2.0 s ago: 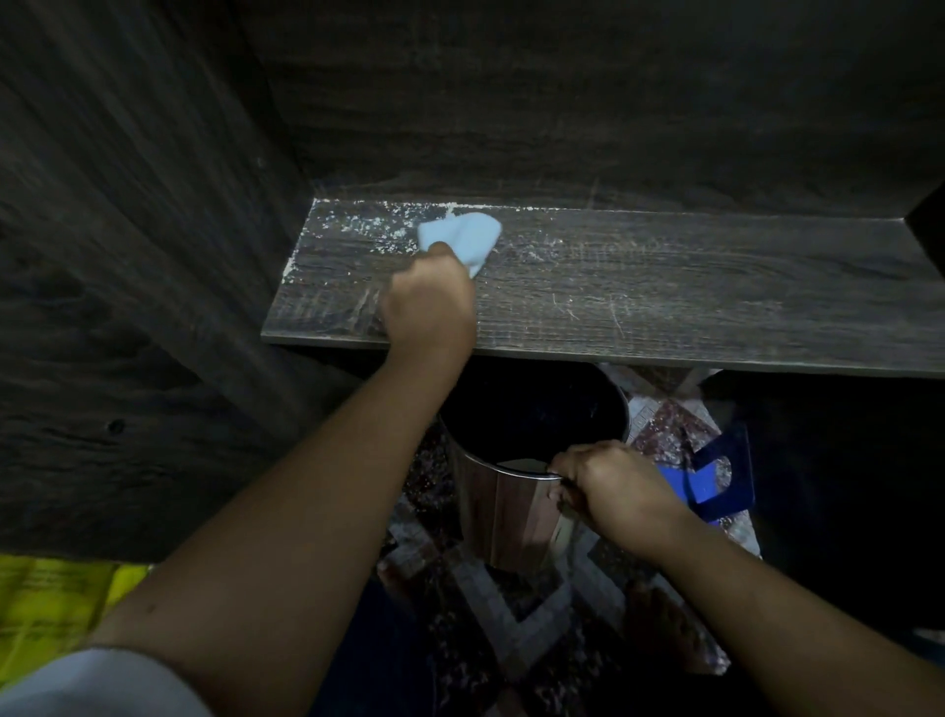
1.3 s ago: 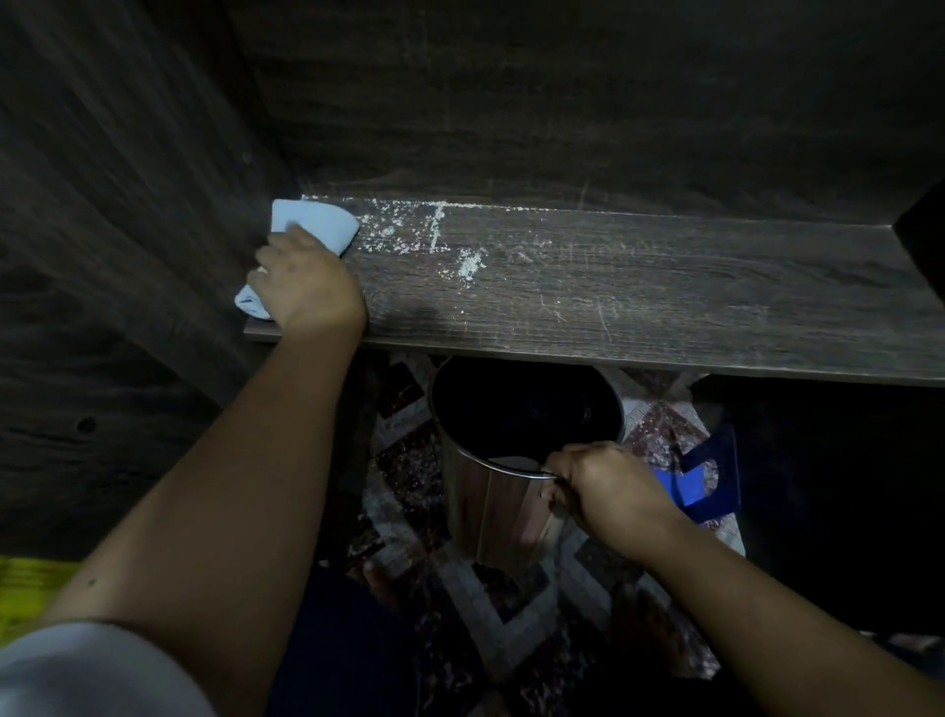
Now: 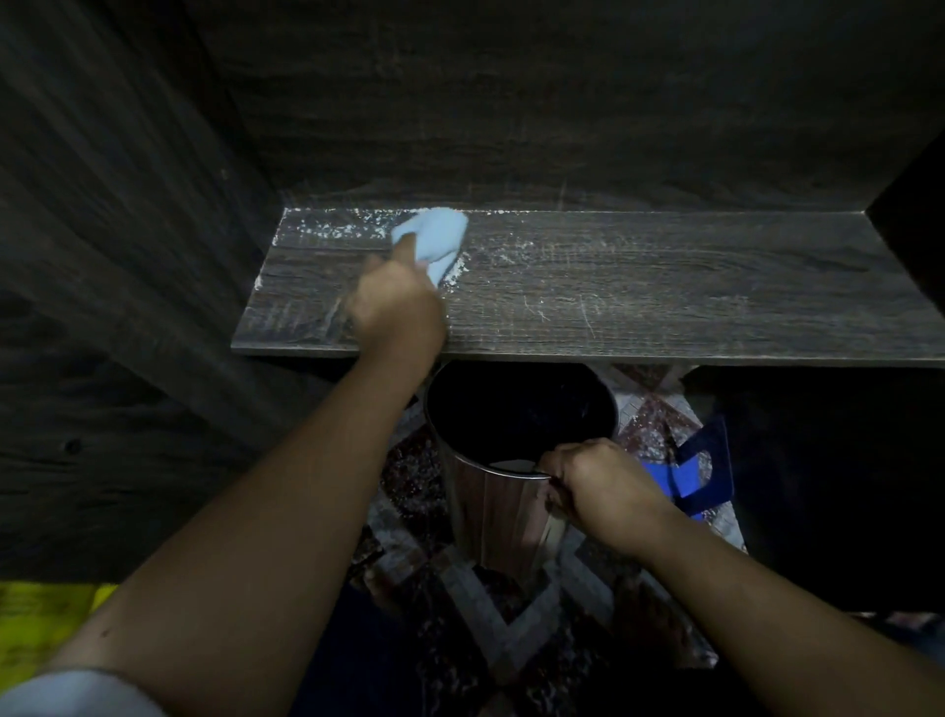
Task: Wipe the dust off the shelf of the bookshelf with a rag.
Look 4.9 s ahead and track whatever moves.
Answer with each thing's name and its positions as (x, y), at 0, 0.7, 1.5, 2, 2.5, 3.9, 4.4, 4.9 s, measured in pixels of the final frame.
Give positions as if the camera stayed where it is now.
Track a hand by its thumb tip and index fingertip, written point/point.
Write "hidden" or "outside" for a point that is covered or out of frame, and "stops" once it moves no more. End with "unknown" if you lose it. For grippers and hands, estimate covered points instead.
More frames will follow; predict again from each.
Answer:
light blue rag: (431, 242) (496, 279) (515, 329) (481, 203) (505, 205) (541, 351) (521, 284) (491, 318)
wood-patterned trash bin with metal rim: (514, 458) (524, 455) (502, 465) (523, 436) (521, 432) (517, 466) (521, 460) (506, 455)
left hand: (414, 257)/(402, 228) (489, 301)/(492, 268) (502, 353)/(510, 307) (470, 230)/(469, 189) (479, 233)/(479, 198) (501, 369)/(535, 324) (499, 328)/(501, 273) (471, 341)/(473, 297)
right hand: (553, 487)/(547, 491) (560, 487)/(550, 479) (558, 520)/(555, 519) (565, 496)/(561, 496) (566, 486)/(558, 489) (561, 528)/(562, 521) (564, 521)/(546, 499) (539, 495)/(537, 487)

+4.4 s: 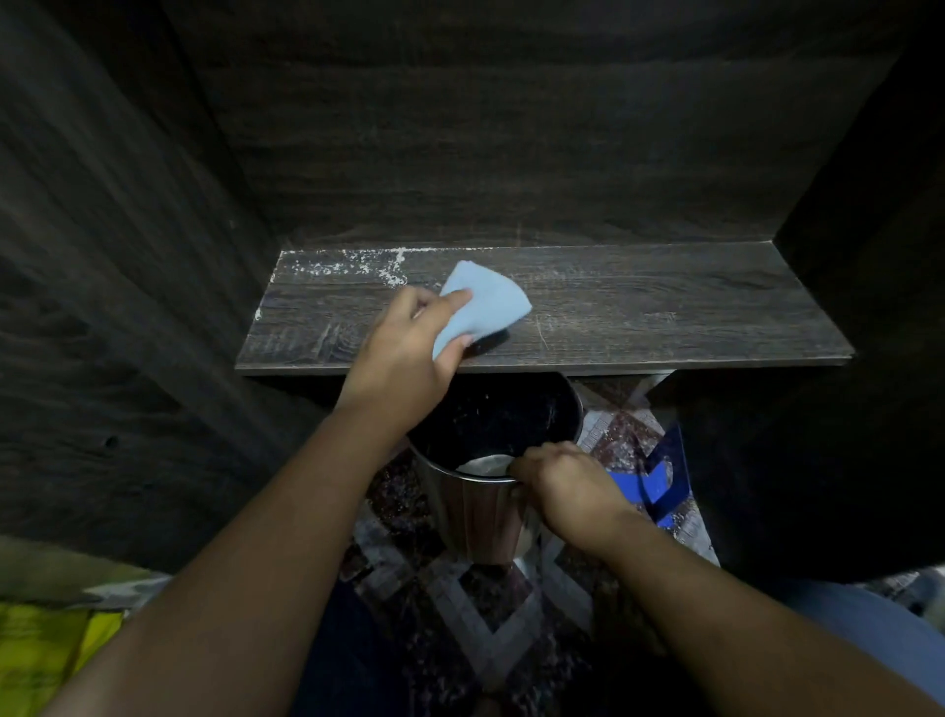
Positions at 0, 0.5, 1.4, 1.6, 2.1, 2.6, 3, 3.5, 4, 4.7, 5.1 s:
light blue rag: (478, 305) (457, 334) (260, 300) (263, 297) (306, 265) (282, 287) (268, 256) (331, 276) (289, 286) (322, 291) (282, 274)
wood-patterned trash bin with metal rim: (490, 458) (477, 454) (463, 452) (473, 454) (470, 456) (472, 458) (471, 455) (476, 454) stops
left hand: (462, 340)/(462, 296) (441, 353)/(442, 318) (306, 319)/(257, 289) (304, 317)/(258, 294) (321, 291)/(299, 278) (297, 309)/(272, 302) (269, 270)/(255, 241) (315, 288)/(298, 273) (309, 312)/(275, 264) (324, 316)/(310, 267) (282, 295)/(270, 249)
right hand: (529, 511)/(512, 490) (506, 487)/(505, 481) (501, 493)/(494, 485) (507, 488)/(502, 484) (503, 494)/(503, 487) (502, 491)/(503, 486) (506, 494)/(506, 485) (506, 493)/(507, 488) (495, 481)/(498, 489) (505, 498)/(500, 487) (512, 494)/(508, 487)

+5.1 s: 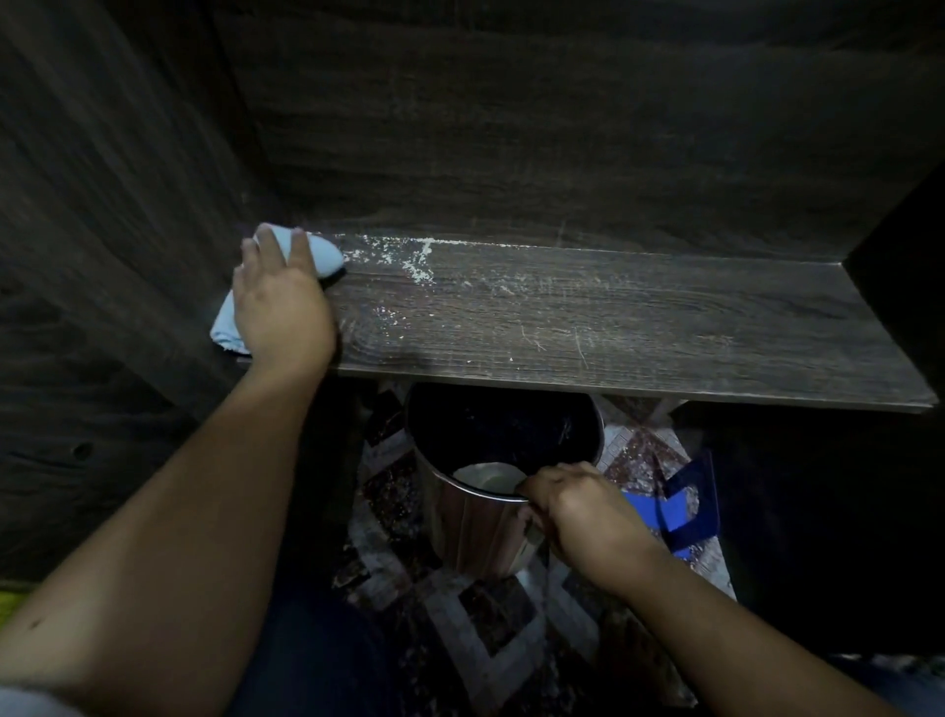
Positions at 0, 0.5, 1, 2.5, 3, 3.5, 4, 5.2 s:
light blue rag: (295, 259) (300, 240) (410, 300) (537, 349) (545, 293) (517, 302) (562, 333) (434, 260)
wood-patterned trash bin with metal rim: (498, 472) (498, 475) (494, 476) (510, 490) (510, 489) (511, 488) (527, 494) (485, 476)
left hand: (294, 282)/(284, 229) (289, 261)/(280, 202) (396, 316)/(403, 264) (531, 371)/(535, 317) (539, 308)/(534, 263) (505, 322)/(497, 270) (547, 347)/(545, 312) (411, 281)/(411, 233)
right hand: (533, 525)/(530, 518) (529, 519)/(528, 518) (530, 533)/(529, 527) (555, 546)/(544, 531) (564, 539)/(547, 531) (550, 547)/(547, 532) (573, 554)/(565, 536) (519, 520)/(517, 515)

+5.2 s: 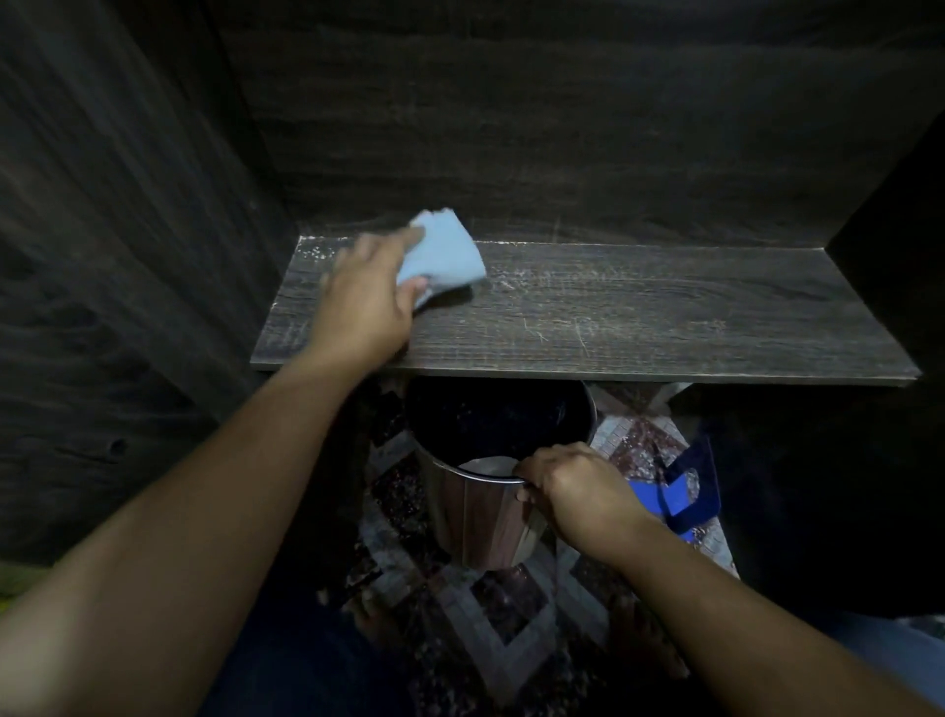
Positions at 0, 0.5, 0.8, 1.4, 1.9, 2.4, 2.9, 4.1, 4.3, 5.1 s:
light blue rag: (439, 257) (447, 212) (446, 227) (473, 259) (505, 302) (528, 356) (509, 313) (503, 208) (492, 226) (499, 248)
wood-patterned trash bin with metal rim: (495, 464) (504, 456) (504, 461) (509, 461) (520, 471) (533, 486) (526, 486) (522, 461) stops
left hand: (418, 278)/(415, 232) (413, 230)/(419, 217) (410, 250)/(432, 225) (455, 293)/(466, 255) (481, 345)/(497, 304) (488, 396)/(518, 366) (477, 362)/(495, 312) (460, 225)/(478, 201) (454, 247)/(469, 221) (473, 280)/(488, 250)
right hand: (530, 505)/(527, 499) (535, 494)/(533, 489) (536, 494)/(530, 491) (546, 497)/(544, 490) (557, 496)/(547, 487) (573, 529)/(571, 518) (573, 521)/(569, 516) (552, 486)/(557, 487) (552, 486)/(553, 489) (558, 494)/(559, 492)

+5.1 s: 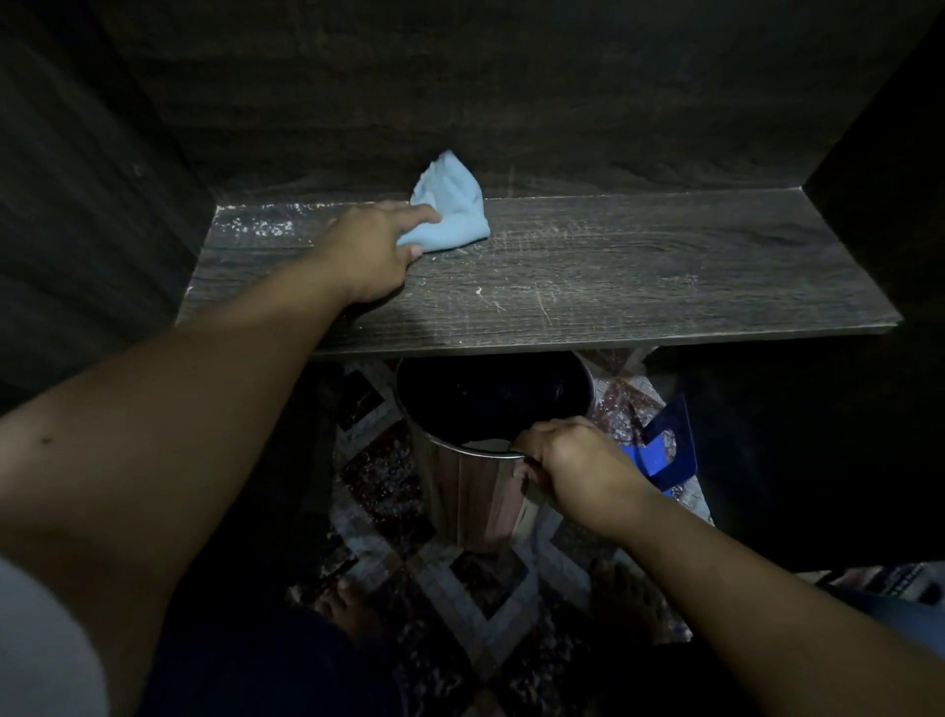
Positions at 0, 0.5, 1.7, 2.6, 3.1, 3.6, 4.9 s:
light blue rag: (446, 207) (474, 263) (479, 291) (388, 299) (429, 272) (479, 295) (470, 184)
wood-patterned trash bin with metal rim: (489, 445) (491, 454) (497, 457) (483, 454) (500, 450) (507, 450) (508, 435)
left hand: (419, 246)/(434, 210) (435, 292)/(464, 268) (456, 336)/(464, 286) (391, 338)/(373, 289) (416, 304)/(415, 259) (447, 319)/(477, 276) (480, 231)/(461, 184)
right hand: (527, 475)/(527, 474) (531, 475)/(523, 465) (531, 468)/(517, 455) (516, 466)/(522, 464) (536, 464)/(540, 464) (546, 460)/(540, 457) (539, 451)/(533, 446)

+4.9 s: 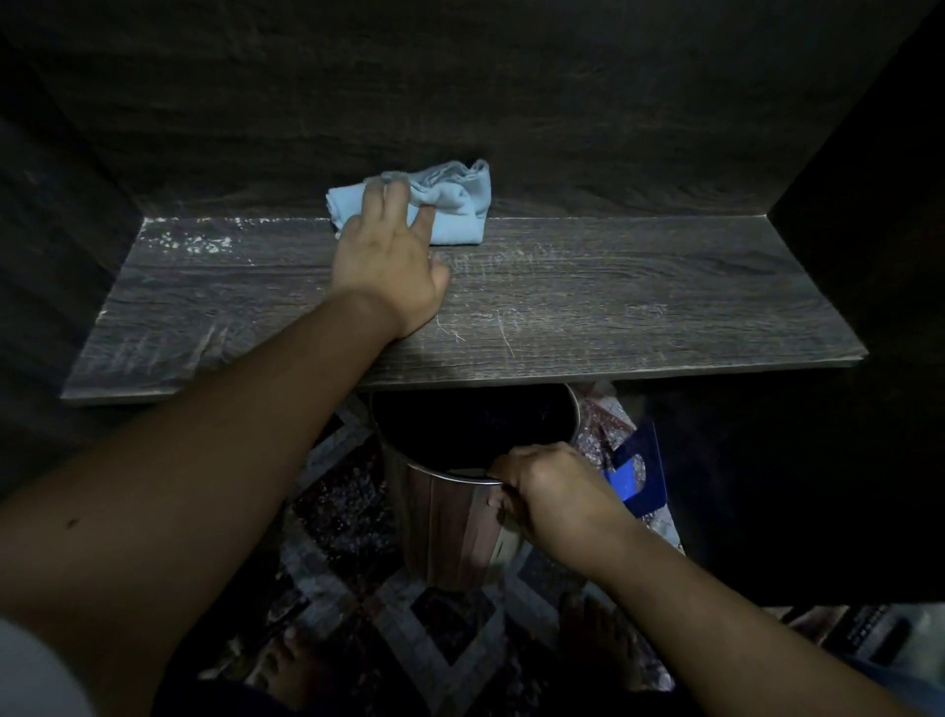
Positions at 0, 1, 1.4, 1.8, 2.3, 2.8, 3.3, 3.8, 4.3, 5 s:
light blue rag: (428, 203) (433, 207) (453, 214) (467, 273) (415, 174) (410, 217) (452, 340) (422, 324) (433, 312) (171, 255)
wood-patterned trash bin with metal rim: (468, 475) (462, 480) (464, 479) (468, 486) (470, 477) (468, 485) (460, 511) (468, 533) (460, 535) (389, 492)
left hand: (440, 253)/(419, 202) (453, 258)/(429, 195) (445, 235)/(425, 202) (455, 298)/(442, 249) (379, 206)/(388, 168) (381, 246)/(395, 215) (403, 382)/(445, 338) (374, 372)/(404, 309) (359, 382)/(402, 293) (187, 285)/(123, 260)
right hand: (501, 493)/(495, 487) (495, 497)/(486, 493) (495, 492)/(490, 492) (501, 494)/(490, 492) (507, 481)/(493, 477) (511, 496)/(500, 488) (500, 530)/(488, 512) (500, 541)/(497, 536) (495, 546)/(492, 541) (437, 503)/(438, 507)

